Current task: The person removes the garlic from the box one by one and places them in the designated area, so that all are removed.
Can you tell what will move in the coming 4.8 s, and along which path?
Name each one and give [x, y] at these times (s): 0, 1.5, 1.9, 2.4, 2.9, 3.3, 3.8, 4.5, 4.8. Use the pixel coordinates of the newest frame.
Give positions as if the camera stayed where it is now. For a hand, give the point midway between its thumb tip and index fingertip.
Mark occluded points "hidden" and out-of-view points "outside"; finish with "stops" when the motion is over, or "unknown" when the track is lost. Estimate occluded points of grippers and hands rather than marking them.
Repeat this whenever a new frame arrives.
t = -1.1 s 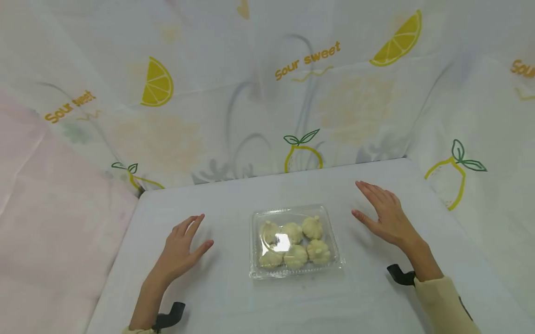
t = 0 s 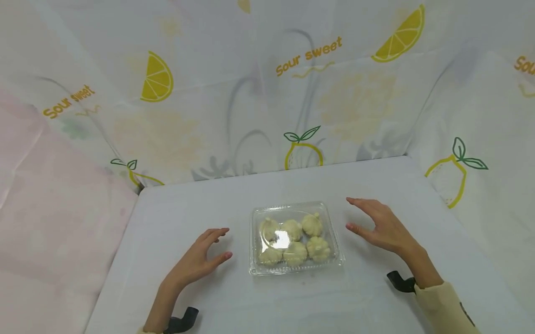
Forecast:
left hand: [224, 243] [242, 258] stops
right hand: [343, 216] [333, 245] stops

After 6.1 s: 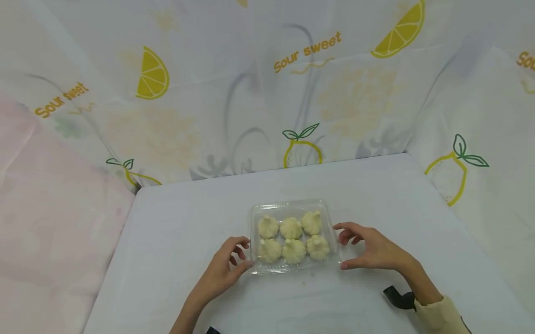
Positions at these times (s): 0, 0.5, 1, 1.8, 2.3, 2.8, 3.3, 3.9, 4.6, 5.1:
clear plastic clamshell box: [293, 237] [292, 235] [293, 231] [291, 222] [291, 216] [290, 215] [289, 215] [288, 216] [289, 219] [289, 220]
left hand: [244, 254] [242, 244] [238, 227] [236, 201] [238, 197] [240, 199] [240, 200] [241, 204] [241, 210] [236, 213]

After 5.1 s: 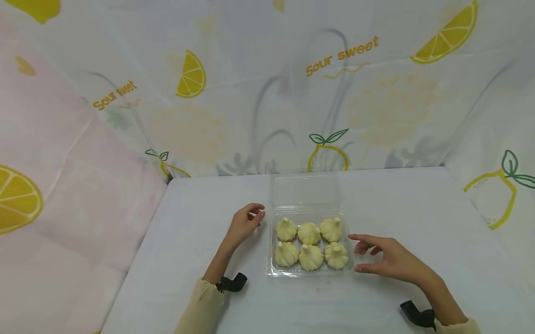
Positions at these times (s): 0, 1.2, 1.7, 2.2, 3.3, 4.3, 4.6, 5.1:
white garlic bulb: [286, 254] [286, 254] [286, 254] [287, 254] [285, 253] [273, 240] [266, 235] [256, 229]
left hand: [257, 211] [268, 239] [274, 246] [276, 249] [274, 247] [255, 235] [248, 231] [239, 225]

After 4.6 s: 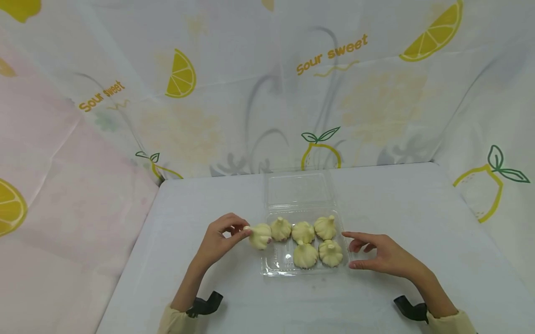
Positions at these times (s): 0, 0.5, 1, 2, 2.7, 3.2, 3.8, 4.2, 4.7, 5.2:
white garlic bulb: [260, 236] [250, 230] [245, 229] stops
left hand: [242, 232] [232, 226] [231, 223] [237, 223] [239, 224] [249, 229] [272, 237] [281, 240] [288, 242] [291, 245]

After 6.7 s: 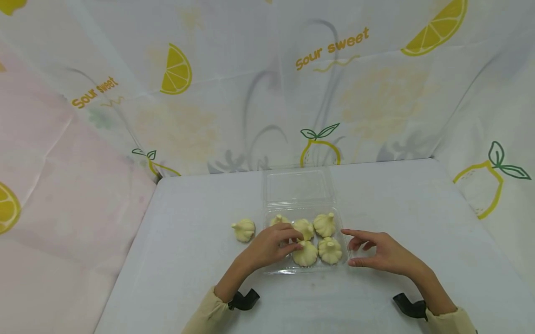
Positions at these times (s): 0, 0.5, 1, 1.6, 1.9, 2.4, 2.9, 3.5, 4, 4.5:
white garlic bulb: [305, 253] [306, 253] [306, 252] [304, 251] [298, 248] [279, 238] [260, 231] [238, 222] [223, 220] [217, 223]
left hand: [296, 248] [294, 249] [297, 248] [294, 248] [287, 244] [266, 233] [246, 226] [221, 218] [206, 216] [201, 219]

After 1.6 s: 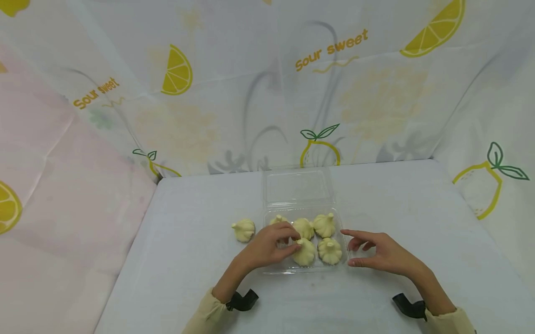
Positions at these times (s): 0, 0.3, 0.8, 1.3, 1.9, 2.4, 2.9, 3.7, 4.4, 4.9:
white garlic bulb: [303, 251] [297, 248] [278, 237] [259, 231] [238, 222] [223, 220] [217, 223] [222, 231] stops
left hand: [294, 248] [287, 244] [265, 233] [246, 226] [221, 218] [206, 216] [201, 219] [208, 225] stops

